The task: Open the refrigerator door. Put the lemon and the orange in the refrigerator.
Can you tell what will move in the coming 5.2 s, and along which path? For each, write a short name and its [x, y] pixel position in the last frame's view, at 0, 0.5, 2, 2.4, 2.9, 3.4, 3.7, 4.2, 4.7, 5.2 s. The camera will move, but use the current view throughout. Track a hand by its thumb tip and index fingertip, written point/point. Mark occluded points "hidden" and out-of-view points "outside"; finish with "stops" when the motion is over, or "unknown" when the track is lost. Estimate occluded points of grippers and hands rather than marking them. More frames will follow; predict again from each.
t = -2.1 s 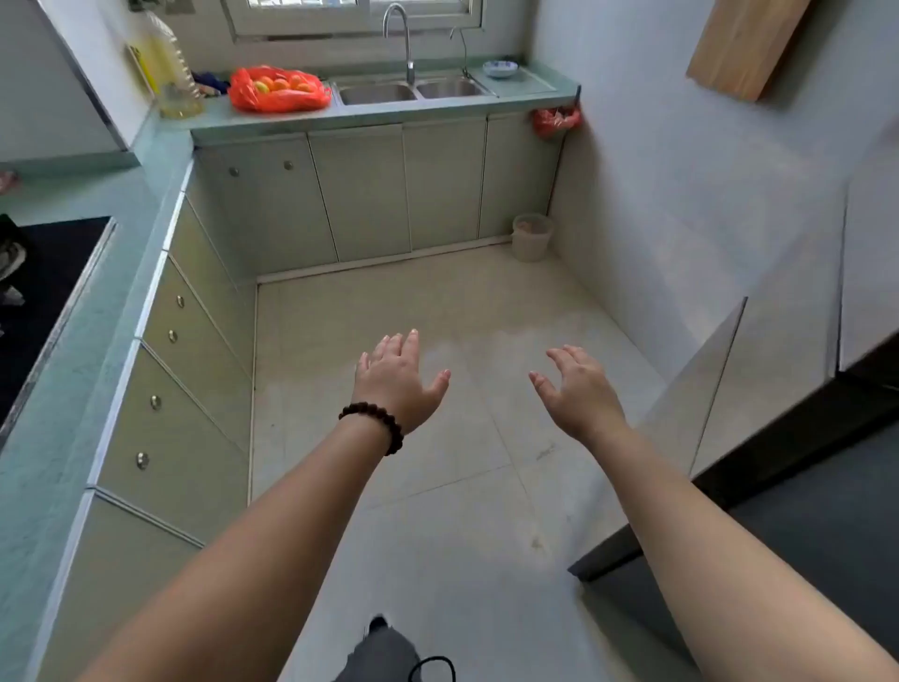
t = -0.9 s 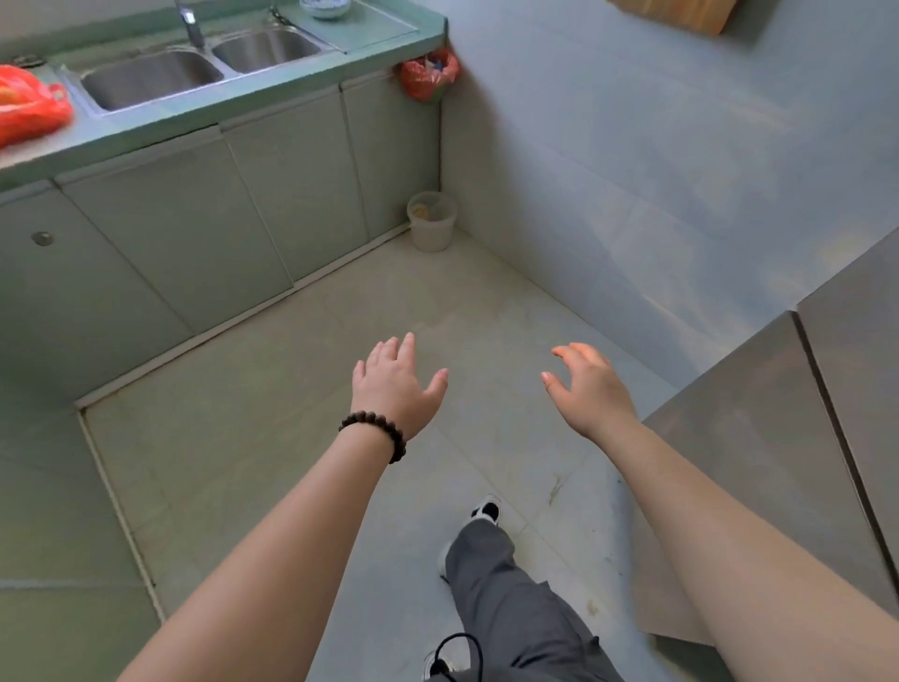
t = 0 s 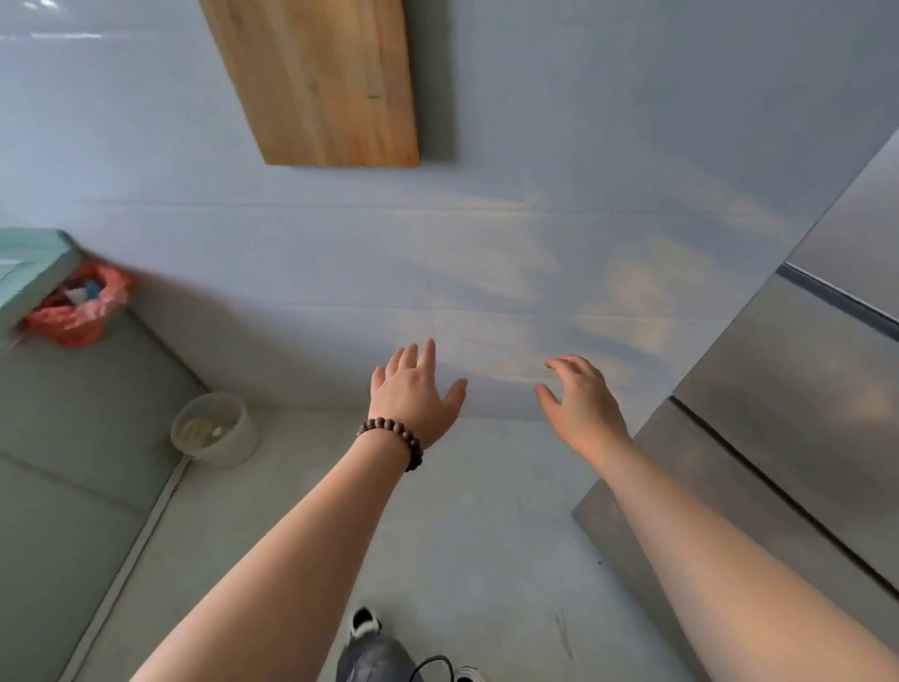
upper refrigerator door: [863, 236] [863, 236] outside hidden hidden hidden hidden hidden hidden hidden
left hand: [461, 376]/[426, 334] [551, 293]/[545, 258] [645, 263]/[683, 221] [709, 332]/[772, 283] [783, 394]/[878, 340] [860, 534]/outside outside outside outside unknown
right hand: [540, 385]/[550, 363] [606, 348]/[627, 342] [762, 303]/[794, 310] [673, 442]/[735, 451] [820, 424]/outside unknown

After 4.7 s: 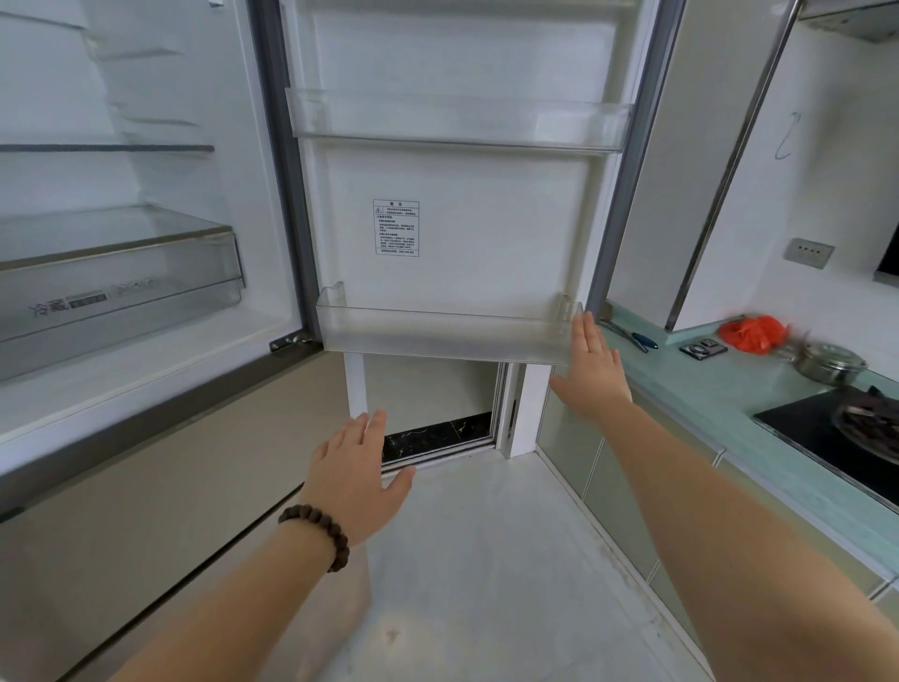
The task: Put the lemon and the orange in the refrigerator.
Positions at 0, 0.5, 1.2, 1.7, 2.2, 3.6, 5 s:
upper refrigerator door: [461, 176] [352, 246] stops
left hand: [411, 455]/[381, 402] [465, 479]/[443, 419] outside unknown
right hand: [557, 374]/[581, 315] [557, 495]/[599, 440] outside unknown

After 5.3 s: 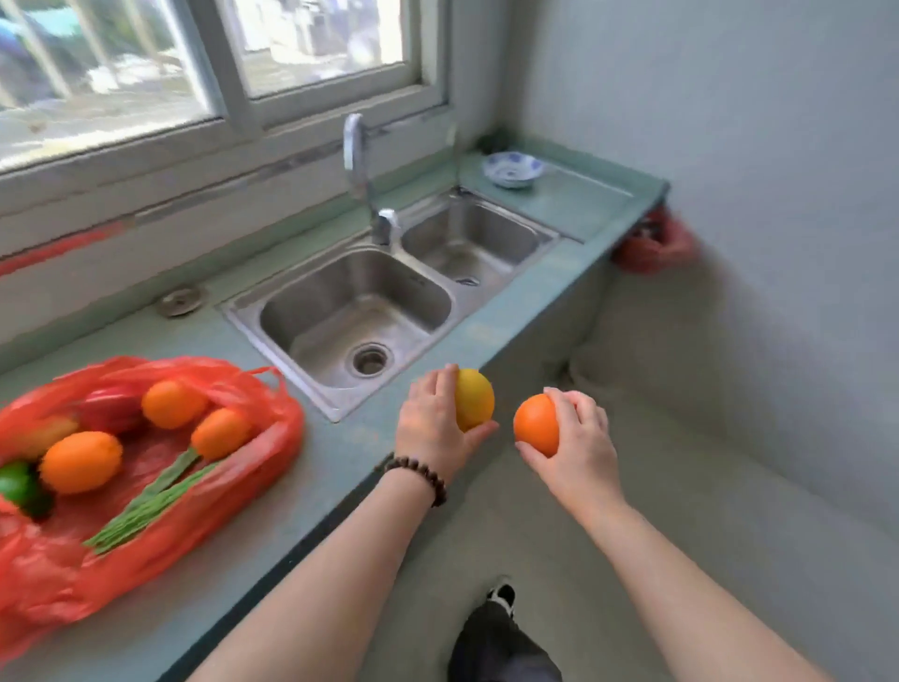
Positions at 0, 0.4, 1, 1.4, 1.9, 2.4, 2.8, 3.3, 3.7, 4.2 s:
yellow apple-like lemon: [468, 398] [761, 447] outside outside outside outside hidden hidden hidden hidden
orange: [541, 423] [850, 519] outside outside outside hidden hidden hidden hidden hidden
left hand: [496, 422]/[454, 363] [789, 489]/[759, 409] outside outside outside outside unknown
right hand: [519, 442]/[547, 388] [815, 521]/[889, 487] outside outside outside unknown

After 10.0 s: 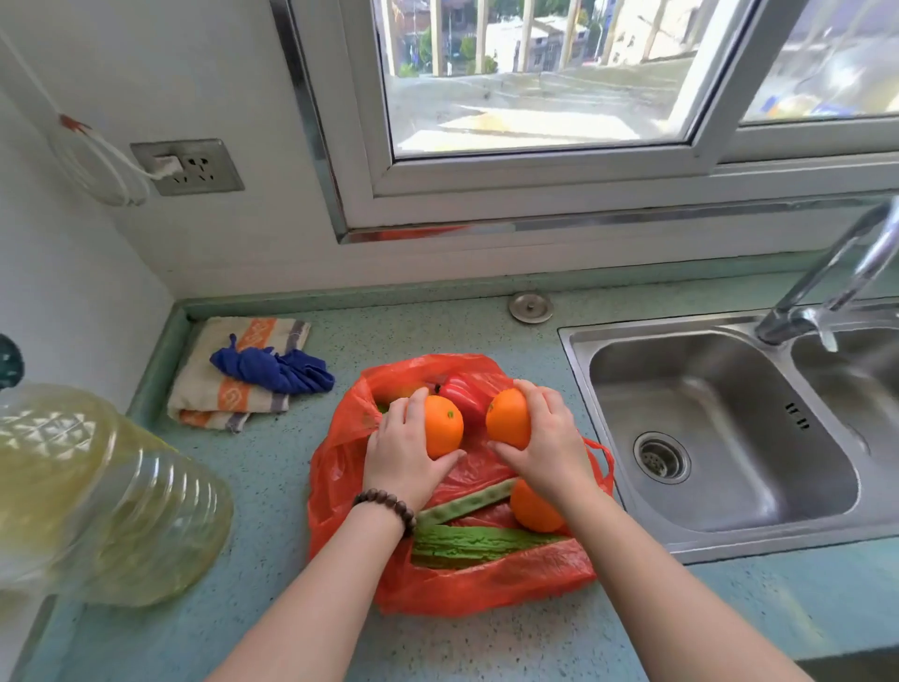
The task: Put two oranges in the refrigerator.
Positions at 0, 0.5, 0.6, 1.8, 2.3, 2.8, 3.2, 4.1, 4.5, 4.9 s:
orange: [435, 426] [596, 521] [659, 585] hidden hidden hidden hidden hidden hidden hidden
orange: [513, 418] [690, 565] [767, 652] hidden hidden hidden hidden hidden hidden hidden
left hand: [465, 447]/[422, 383] [622, 567]/[591, 464] [681, 641]/[656, 522] unknown
right hand: [489, 442]/[517, 378] [641, 574]/[723, 529] [711, 652]/[811, 621] unknown

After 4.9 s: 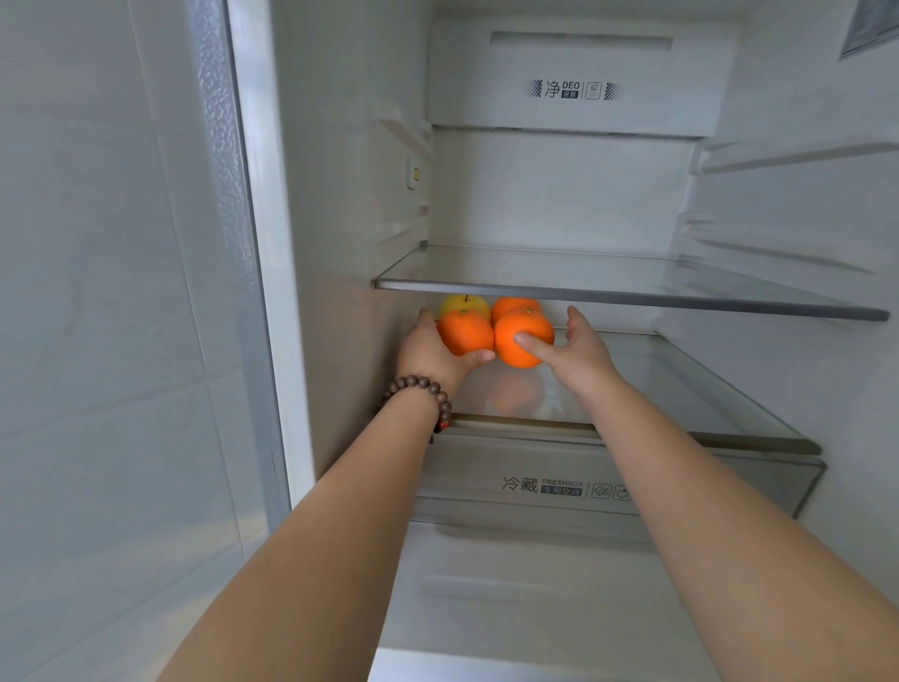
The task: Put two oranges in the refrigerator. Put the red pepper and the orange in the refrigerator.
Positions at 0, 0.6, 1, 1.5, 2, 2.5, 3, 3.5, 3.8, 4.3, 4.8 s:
left hand: [493, 353]/[429, 308] [502, 467]/[445, 389] outside unknown
right hand: [514, 335]/[570, 304] [546, 450]/[583, 400] outside/[437, 668] unknown

